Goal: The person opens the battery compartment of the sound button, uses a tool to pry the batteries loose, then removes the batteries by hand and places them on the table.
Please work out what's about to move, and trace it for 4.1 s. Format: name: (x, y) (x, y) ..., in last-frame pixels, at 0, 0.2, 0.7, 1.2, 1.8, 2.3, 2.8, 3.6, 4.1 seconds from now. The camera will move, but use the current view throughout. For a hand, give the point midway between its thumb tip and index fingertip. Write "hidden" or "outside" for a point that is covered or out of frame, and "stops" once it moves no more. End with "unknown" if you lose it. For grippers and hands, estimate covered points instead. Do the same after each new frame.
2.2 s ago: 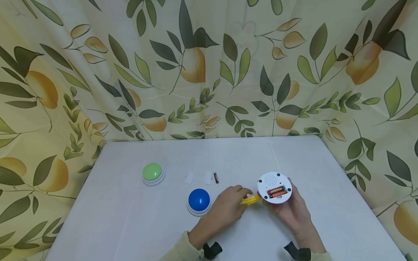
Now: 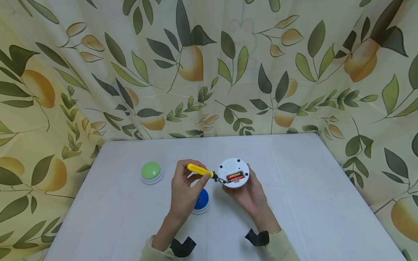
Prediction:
pink and white sound button: (233, 173) (234, 173) (236, 174) (234, 175) (234, 175) (233, 176) (233, 177) (229, 183) (222, 191)
yellow-handled screwdriver: (206, 173) (206, 174) (208, 179) (207, 184) (206, 188) (205, 187) (204, 187) (202, 178) (204, 173)
red and black battery: (234, 175) (235, 174) (237, 175) (235, 177) (235, 177) (234, 176) (234, 177) (230, 184) (225, 192)
red and black battery: (236, 178) (237, 178) (238, 179) (236, 180) (236, 180) (234, 179) (235, 180) (231, 188) (228, 194)
left hand: (212, 169) (213, 172) (216, 181) (210, 187) (211, 193) (211, 193) (209, 193) (208, 179) (210, 173)
right hand: (250, 162) (250, 162) (252, 163) (251, 164) (250, 165) (248, 165) (249, 166) (242, 170) (233, 177)

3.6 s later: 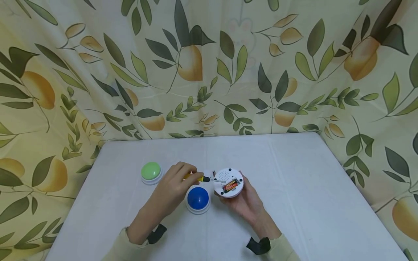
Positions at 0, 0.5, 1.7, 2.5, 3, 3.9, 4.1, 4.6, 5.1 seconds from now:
pink and white sound button: (229, 183) (222, 191) (214, 201) (213, 203) (213, 203) (213, 200) (212, 201) (211, 205) (212, 205)
yellow-handled screwdriver: (202, 178) (204, 173) (214, 170) (217, 169) (218, 169) (222, 168) (221, 168) (221, 170) (221, 173)
red and black battery: (230, 184) (225, 192) (217, 202) (215, 204) (216, 203) (216, 200) (215, 202) (215, 205) (215, 206)
red and black battery: (231, 188) (228, 194) (220, 204) (218, 206) (218, 206) (219, 201) (217, 203) (218, 207) (218, 208)
left hand: (207, 179) (209, 173) (222, 172) (225, 168) (227, 169) (231, 169) (231, 169) (231, 171) (230, 173)
right hand: (242, 170) (233, 176) (222, 185) (221, 186) (221, 186) (223, 184) (222, 184) (220, 187) (220, 188)

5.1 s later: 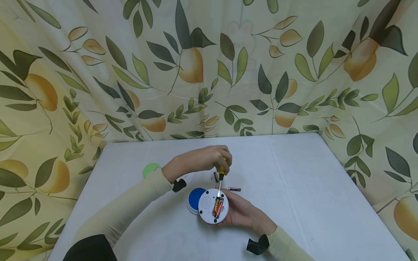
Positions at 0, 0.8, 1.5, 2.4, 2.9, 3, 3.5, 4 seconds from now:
pink and white sound button: (213, 206) (215, 204) (216, 204) (218, 202) (220, 196) (220, 196) (220, 188) (218, 184)
yellow-handled screwdriver: (221, 173) (220, 166) (200, 154) (191, 159) (190, 160) stops
red and black battery: (216, 207) (218, 204) (220, 204) (221, 202) (222, 197) (222, 196) (222, 189) (220, 185)
red and black battery: (219, 209) (222, 206) (222, 206) (225, 204) (225, 199) (225, 198) (224, 192) (222, 188)
left hand: (231, 173) (227, 164) (210, 155) (198, 160) (197, 162) (197, 161) (201, 162) (216, 174)
right hand: (221, 189) (224, 187) (225, 187) (227, 186) (229, 182) (229, 180) (231, 174) (230, 172)

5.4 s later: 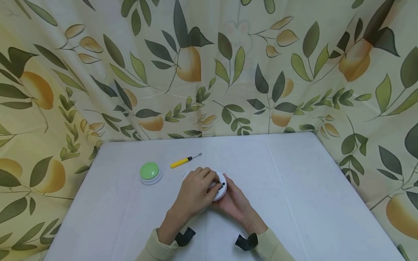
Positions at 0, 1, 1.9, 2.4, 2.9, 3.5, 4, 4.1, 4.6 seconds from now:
red and black battery: hidden (202, 179) (179, 173) (177, 179) (177, 185) (179, 187) (179, 188) (179, 188) hidden
left hand: (226, 183) (211, 172) (187, 167) (186, 174) (186, 179) (187, 181) (188, 182) (188, 182) (188, 176)

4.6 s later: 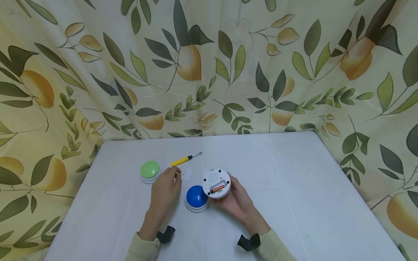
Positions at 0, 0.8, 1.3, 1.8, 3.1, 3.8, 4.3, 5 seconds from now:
pink and white sound button: (216, 183) (218, 184) (218, 184) (218, 185) (218, 187) (219, 186) (220, 187) (223, 189)
red and black battery: (218, 188) (219, 189) (218, 190) (219, 191) (185, 177) (171, 180) (169, 184) (169, 187)
left hand: (188, 175) (216, 189) (221, 192) (220, 193) (189, 180) (176, 183) (174, 187) (174, 191)

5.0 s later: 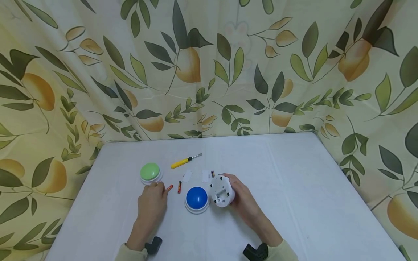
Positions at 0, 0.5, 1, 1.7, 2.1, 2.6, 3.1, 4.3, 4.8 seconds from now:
pink and white sound button: (222, 191) (225, 189) (226, 189) (239, 193) (245, 195) (245, 198) (244, 198) (241, 195) hidden
left hand: (173, 193) (178, 186) (210, 182) (239, 190) (245, 193) (244, 196) (235, 188) (183, 169) (168, 168)
right hand: (231, 177) (230, 182) (229, 186) (242, 192) (249, 194) (248, 197) (247, 197) (237, 190) (228, 189)

